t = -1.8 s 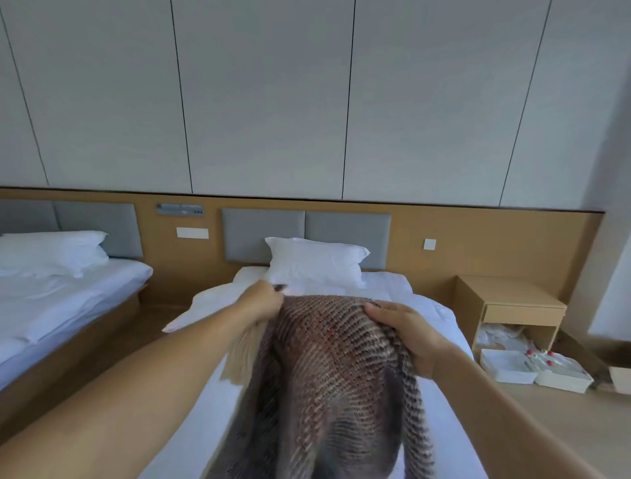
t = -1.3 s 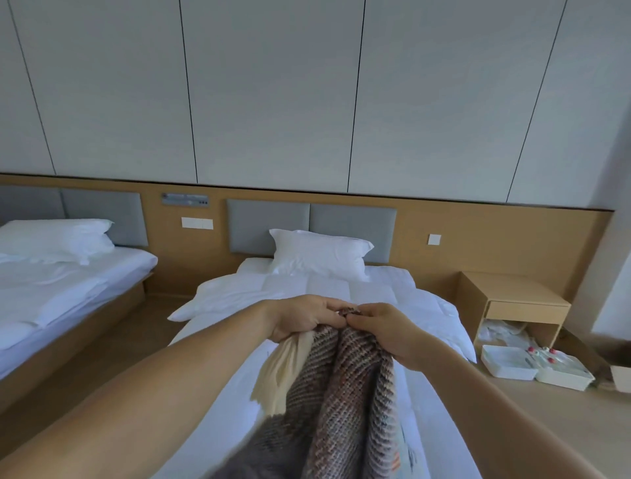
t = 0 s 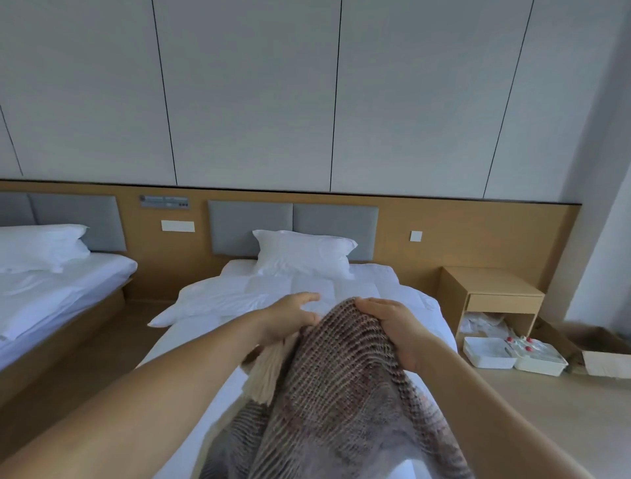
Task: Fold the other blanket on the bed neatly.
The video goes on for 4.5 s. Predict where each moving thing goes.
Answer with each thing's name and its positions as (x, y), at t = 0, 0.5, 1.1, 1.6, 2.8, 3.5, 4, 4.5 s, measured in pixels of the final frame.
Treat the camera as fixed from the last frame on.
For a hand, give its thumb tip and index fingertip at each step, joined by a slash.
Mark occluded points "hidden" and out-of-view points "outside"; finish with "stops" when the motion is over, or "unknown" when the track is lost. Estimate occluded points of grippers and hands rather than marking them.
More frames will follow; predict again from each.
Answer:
patterned knit blanket with tassels: (330, 400) (320, 390) (330, 357) (329, 417) (295, 404) (289, 376) (320, 326) (355, 344)
left hand: (323, 319)/(321, 302) (343, 318)/(345, 321) (334, 255)/(325, 259) (314, 364)/(298, 359) (309, 338)/(307, 334) (286, 298)/(302, 296) (256, 209)/(266, 208) (265, 217)/(277, 220)
right hand: (356, 303)/(345, 312) (348, 308)/(350, 313) (381, 316)/(378, 334) (378, 360)/(368, 337) (309, 309)/(324, 322) (299, 323)/(297, 317) (333, 251)/(360, 261) (361, 288)/(361, 281)

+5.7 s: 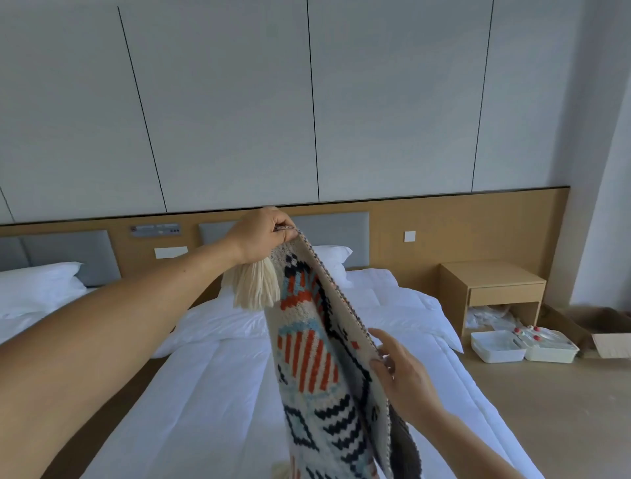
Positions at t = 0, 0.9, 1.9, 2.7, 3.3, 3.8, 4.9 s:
patterned knit blanket with tassels: (330, 370) (345, 368) (322, 375) (341, 398) (288, 360) (293, 351) (357, 420)
left hand: (296, 232)/(297, 232) (244, 241)/(241, 246) (268, 281)/(271, 288) (334, 322)/(321, 319) (270, 244)/(261, 249) (243, 239)/(234, 244) (338, 353)/(326, 354)
right hand: (372, 360)/(363, 332) (376, 289)/(386, 286) (356, 292)/(349, 300) (330, 308)/(326, 299) (393, 331)/(387, 330) (399, 251)/(386, 237) (388, 354)/(389, 349)

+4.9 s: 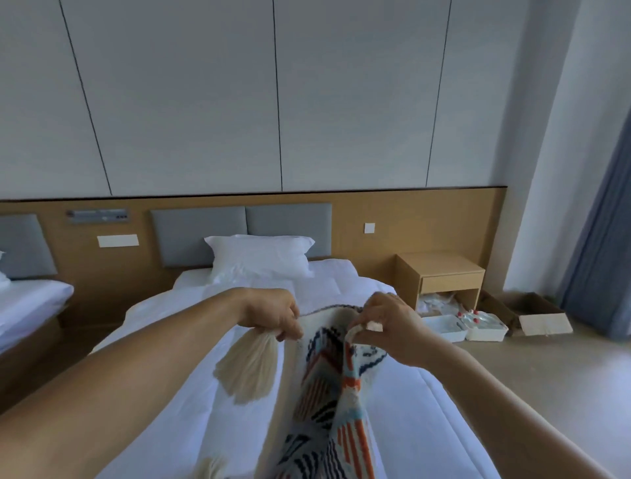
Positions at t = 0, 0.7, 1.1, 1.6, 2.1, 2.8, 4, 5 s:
patterned knit blanket with tassels: (320, 400) (292, 411) (300, 412) (263, 373) (241, 342) (207, 356) (229, 387) (490, 339)
left hand: (302, 338)/(290, 340) (266, 347)/(273, 347) (281, 356)/(288, 338) (254, 294)/(258, 282) (200, 238)/(211, 238) (141, 260)/(150, 264) (194, 288)/(178, 292) (401, 216)/(407, 223)
right hand: (350, 337)/(352, 332) (271, 356)/(280, 333) (272, 333)/(289, 315) (319, 342)/(335, 338) (299, 318)/(318, 304) (256, 283)/(289, 298) (322, 325)/(342, 322) (554, 278)/(579, 272)

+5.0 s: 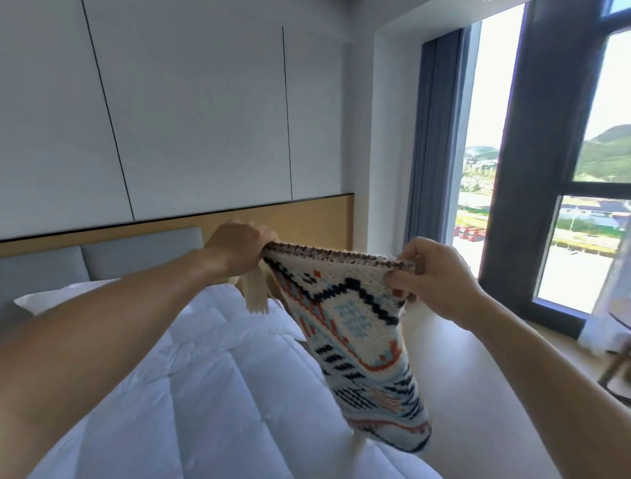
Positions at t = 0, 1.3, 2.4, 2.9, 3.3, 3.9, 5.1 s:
patterned knit blanket with tassels: (355, 341) outside outside outside outside outside outside
left hand: (265, 242)/(273, 248) outside outside outside outside outside outside
right hand: (386, 280)/(399, 272) outside outside outside outside outside outside

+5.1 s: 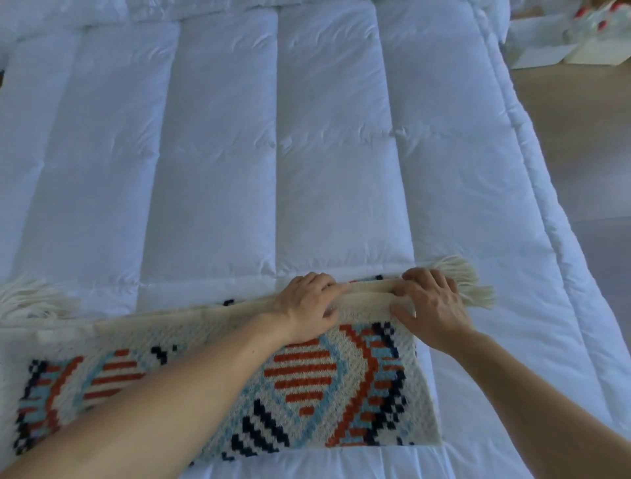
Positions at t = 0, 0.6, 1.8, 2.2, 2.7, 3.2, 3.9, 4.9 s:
patterned knit blanket with tassels: (222, 380) (229, 370) (297, 369) (301, 374) (302, 368) (276, 361) (259, 363) (270, 359)
left hand: (339, 307)/(349, 280) (345, 292)/(340, 293) (403, 281)/(385, 295) (418, 276)/(425, 283) (423, 289)/(399, 298) (419, 308)/(414, 272) (359, 320)/(348, 282) (292, 391)/(278, 349)
right hand: (393, 309)/(398, 296) (408, 277)/(405, 274) (415, 438)/(421, 436) (446, 426)/(462, 462) (436, 382)/(438, 400) (448, 359)/(457, 380) (440, 288)/(457, 288) (328, 392)/(338, 341)

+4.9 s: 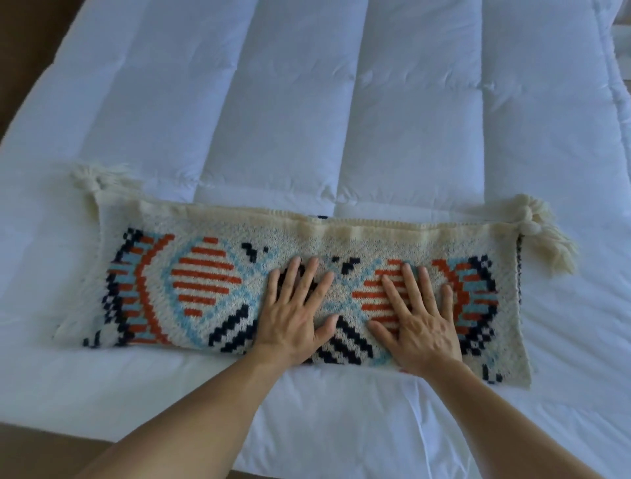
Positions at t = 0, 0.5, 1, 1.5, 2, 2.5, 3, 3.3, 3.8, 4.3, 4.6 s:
patterned knit blanket with tassels: (301, 288) (301, 288) (301, 288) (301, 288) (301, 288) (301, 288) (301, 288) (285, 285) (296, 290) (325, 288) (371, 289)
left hand: (332, 313)/(324, 271) (311, 265)/(300, 227) (267, 262)/(250, 225) (230, 250)/(226, 218) (192, 316)/(189, 257) (148, 283)/(146, 233) (140, 231)/(141, 197) (102, 220)/(96, 215) (124, 206)/(123, 194) (176, 132)/(168, 133) (360, 134)/(353, 133)
right hand: (370, 320)/(388, 275) (359, 261)/(371, 220) (290, 267)/(291, 225) (238, 258)/(244, 216) (191, 327)/(210, 265) (175, 281)/(189, 229) (148, 269)/(163, 224) (77, 310)/(105, 252) (101, 314)/(98, 292) (190, 288)/(190, 284) (380, 311)/(393, 314)

